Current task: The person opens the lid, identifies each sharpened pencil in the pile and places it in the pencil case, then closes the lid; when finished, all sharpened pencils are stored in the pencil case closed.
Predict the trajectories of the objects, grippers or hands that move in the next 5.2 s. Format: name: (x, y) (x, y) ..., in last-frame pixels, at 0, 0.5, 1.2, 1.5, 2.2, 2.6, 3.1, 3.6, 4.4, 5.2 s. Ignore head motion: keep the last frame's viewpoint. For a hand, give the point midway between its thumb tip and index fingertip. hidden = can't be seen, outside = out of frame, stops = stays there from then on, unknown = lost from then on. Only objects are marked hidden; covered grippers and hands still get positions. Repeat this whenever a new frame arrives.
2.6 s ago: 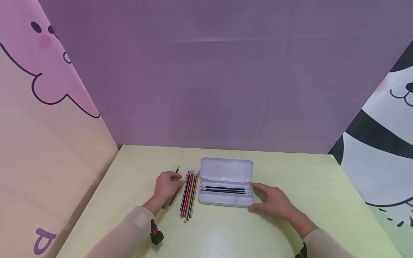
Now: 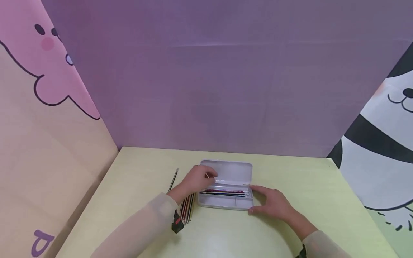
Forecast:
black sharpened pencil: hidden (183, 198) (183, 198) (182, 198) (182, 196) (182, 197) (181, 195) (189, 180) (229, 192) (232, 191)
left hand: (223, 176) (197, 179) (196, 186) (195, 186) (194, 184) (194, 184) (194, 185) (201, 174) (237, 189) (237, 189)

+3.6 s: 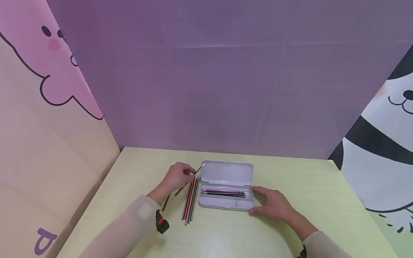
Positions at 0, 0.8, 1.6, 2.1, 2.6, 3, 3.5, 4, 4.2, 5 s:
black sharpened pencil: (190, 180) (230, 192) (233, 191) (226, 191) stops
left hand: (202, 174) (237, 190) (238, 189) (232, 182) (206, 170) (208, 167) (208, 165) (210, 165) (211, 168) (211, 181)

